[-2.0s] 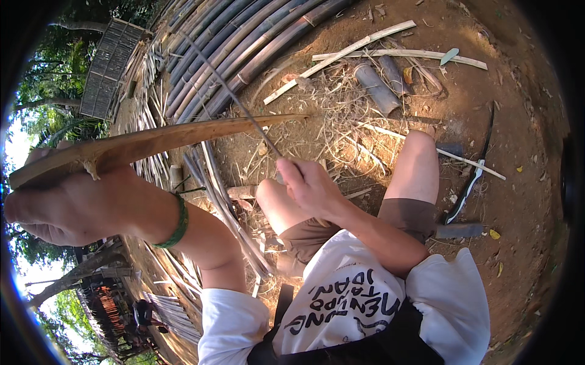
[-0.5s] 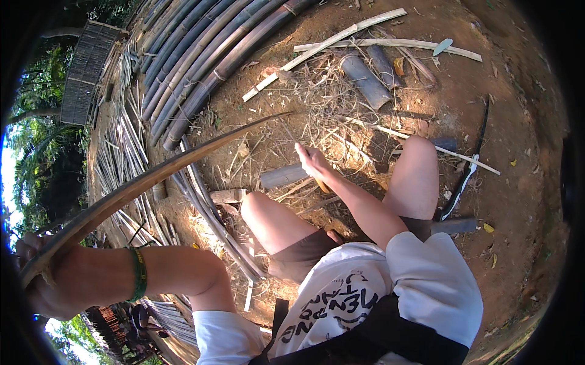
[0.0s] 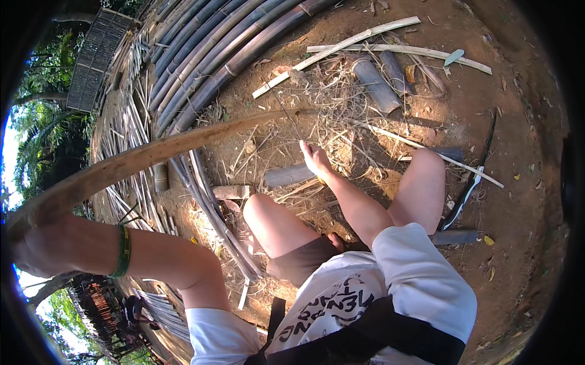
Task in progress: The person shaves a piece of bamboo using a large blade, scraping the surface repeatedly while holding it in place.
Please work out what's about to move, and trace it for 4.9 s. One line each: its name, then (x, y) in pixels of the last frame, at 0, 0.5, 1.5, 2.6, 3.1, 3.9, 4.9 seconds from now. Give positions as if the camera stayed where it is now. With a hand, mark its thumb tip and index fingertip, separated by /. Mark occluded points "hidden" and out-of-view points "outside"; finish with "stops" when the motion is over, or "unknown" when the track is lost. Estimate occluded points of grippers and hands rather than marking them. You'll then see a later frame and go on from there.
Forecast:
wide bamboo slat with dark outer skin: (165, 149) (163, 154) (163, 144) (147, 143) (141, 141) (148, 143) (119, 168)
machete with wooden handle: (298, 132) (303, 141) (284, 138) (304, 137) (299, 143) (279, 140) (294, 123)
left hand: (24, 191)/(22, 202) (31, 211)/(27, 221) unknown
right hand: (301, 143)/(306, 159) (306, 146)/(314, 166) (302, 161)/(312, 178) (314, 147)/(321, 174) (308, 155)/(313, 179) (295, 165)/(302, 182) (290, 164)/(303, 168)

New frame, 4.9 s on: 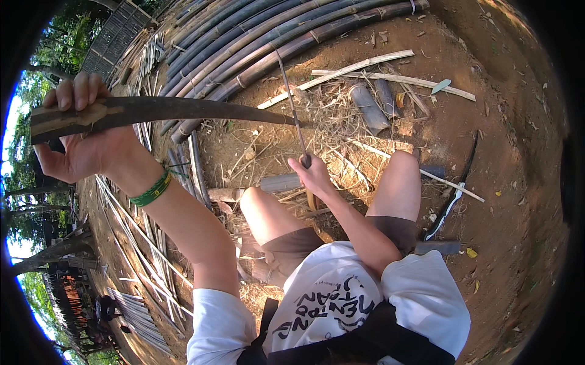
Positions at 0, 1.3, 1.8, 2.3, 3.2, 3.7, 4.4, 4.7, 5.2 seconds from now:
wide bamboo slat with dark outer skin: (174, 108) (250, 82) (148, 133) (147, 166) (194, 180) (205, 174) (212, 165) (210, 161) (210, 151)
machete with wooden handle: (298, 128) (337, 46) (343, 163) (250, 137) (241, 167) (259, 165) (257, 168) (259, 164) (287, 158)
left hand: (37, 156)/(50, 105) (151, 131)/(159, 122) (116, 130)/(117, 121) (68, 161)/(72, 136) (93, 250)/(105, 220) (99, 260)/(109, 234) (92, 239)/(115, 239) (78, 207)/(88, 197) (77, 180)/(83, 175)
right hand: (290, 162)/(300, 168) (322, 41)/(316, 54) (333, 184)/(336, 187) (275, 186)/(281, 194) (272, 200)/(281, 212) (289, 198)/(299, 206) (290, 192)/(301, 203) (290, 190)/(301, 203) (303, 175)/(309, 190)

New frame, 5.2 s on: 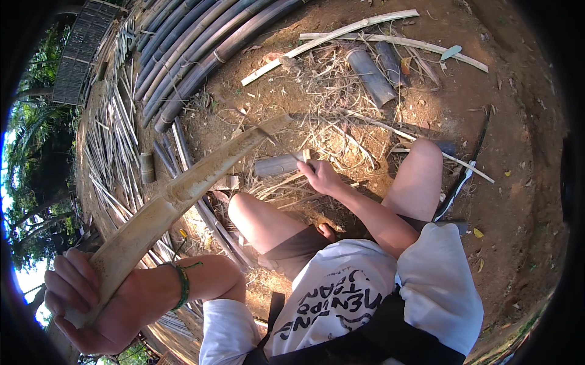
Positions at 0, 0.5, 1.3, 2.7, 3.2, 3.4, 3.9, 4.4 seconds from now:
wide bamboo slat with dark outer skin: (174, 199) (171, 189) (149, 181) (138, 168) (147, 178) (144, 175) (156, 172) (136, 165)
machete with wooden handle: (279, 144) (305, 145) (307, 144) (250, 145) (242, 143) (288, 138) (300, 141) (267, 121)
left hand: (61, 313)/(61, 296) (51, 296)/(53, 281) (32, 266)/(39, 249) unknown
right hand: (300, 164)/(308, 177) (312, 150)/(317, 170) (311, 149)/(322, 173) (280, 179)/(289, 194) (274, 174)/(286, 187) (297, 150)/(307, 172) (306, 149)/(313, 162) (286, 156)/(290, 179)

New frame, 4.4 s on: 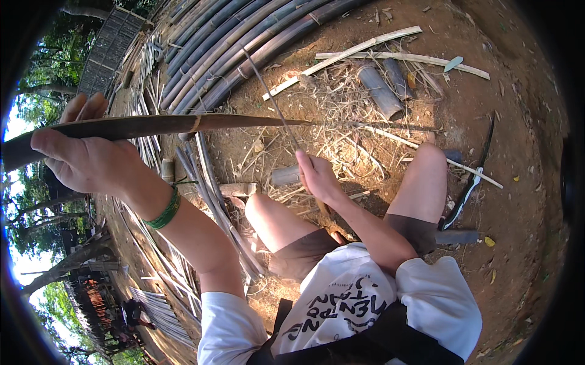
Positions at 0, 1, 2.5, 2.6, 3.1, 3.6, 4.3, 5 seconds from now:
wide bamboo slat with dark outer skin: (178, 124) (184, 147) (174, 138) (171, 136) (182, 152) (188, 156) (184, 151) (186, 146)
machete with wooden handle: (284, 123) (318, 153) (326, 147) (327, 143) (279, 145) (314, 146) (330, 158) (326, 163)
left hand: (32, 143)/(56, 121) (35, 179)/(68, 159) (51, 156)/(69, 147) (52, 159)/(65, 137) (45, 209)/(61, 199) (45, 196)/(62, 207) (38, 184)/(56, 188) (49, 174)/(63, 185)
right hand: (300, 153)/(303, 177) (317, 153)/(323, 154) (332, 153)/(336, 177) (333, 152)/(337, 175) (302, 169)/(310, 187) (323, 163)/(325, 185) (331, 163)/(338, 184) (329, 169)/(334, 188)

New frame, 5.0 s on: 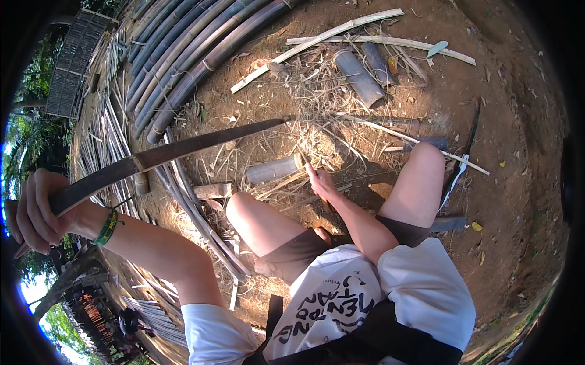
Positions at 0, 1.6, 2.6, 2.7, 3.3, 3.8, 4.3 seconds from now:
wide bamboo slat with dark outer skin: (151, 159) (169, 256) (189, 229) stops
machete with wooden handle: (303, 157) (315, 136) (319, 147) (319, 144) (379, 141) (375, 146) (371, 144)
short dark bamboo tube: hidden (278, 233) hidden hidden (247, 208) (221, 185) (238, 197)
right hand: (307, 163)/(314, 182) (323, 164)/(337, 163) (337, 179)/(346, 179) (339, 178)/(347, 178) (376, 178)/(384, 175) (371, 183)/(378, 178) (371, 184)/(379, 180)

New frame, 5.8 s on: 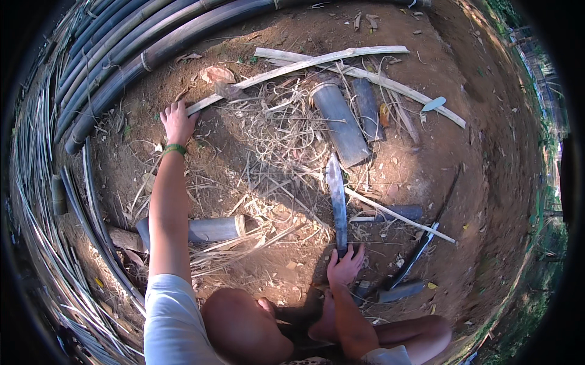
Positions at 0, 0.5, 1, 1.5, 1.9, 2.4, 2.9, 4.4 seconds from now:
machete with wooden handle: (338, 205) (339, 206) (331, 206) (318, 221) (342, 244) (280, 347) (213, 344) (236, 267)
pale bamboo slat: (292, 67) (245, 113) (39, 237) hidden hidden hidden hidden hidden
left hand: (196, 115)/(183, 101) (134, 183)/(128, 167) unknown
right hand: (337, 251)/(353, 245) (336, 249)/(351, 248) (322, 246)/(329, 249) (314, 233)/(319, 237) (321, 273)/(317, 278) outside/(297, 363) outside/(265, 359) (263, 310)/(270, 304)

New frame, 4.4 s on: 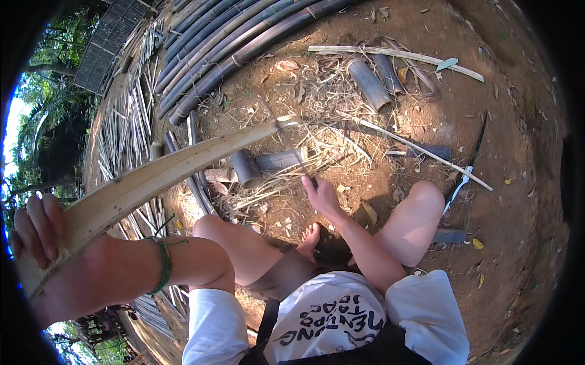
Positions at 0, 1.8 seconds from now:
machete with wooden handle: (290, 149) (303, 142)
pale bamboo slat: (165, 172) (176, 152)
right hand: (304, 182)/(312, 191) (309, 157)/(313, 176)

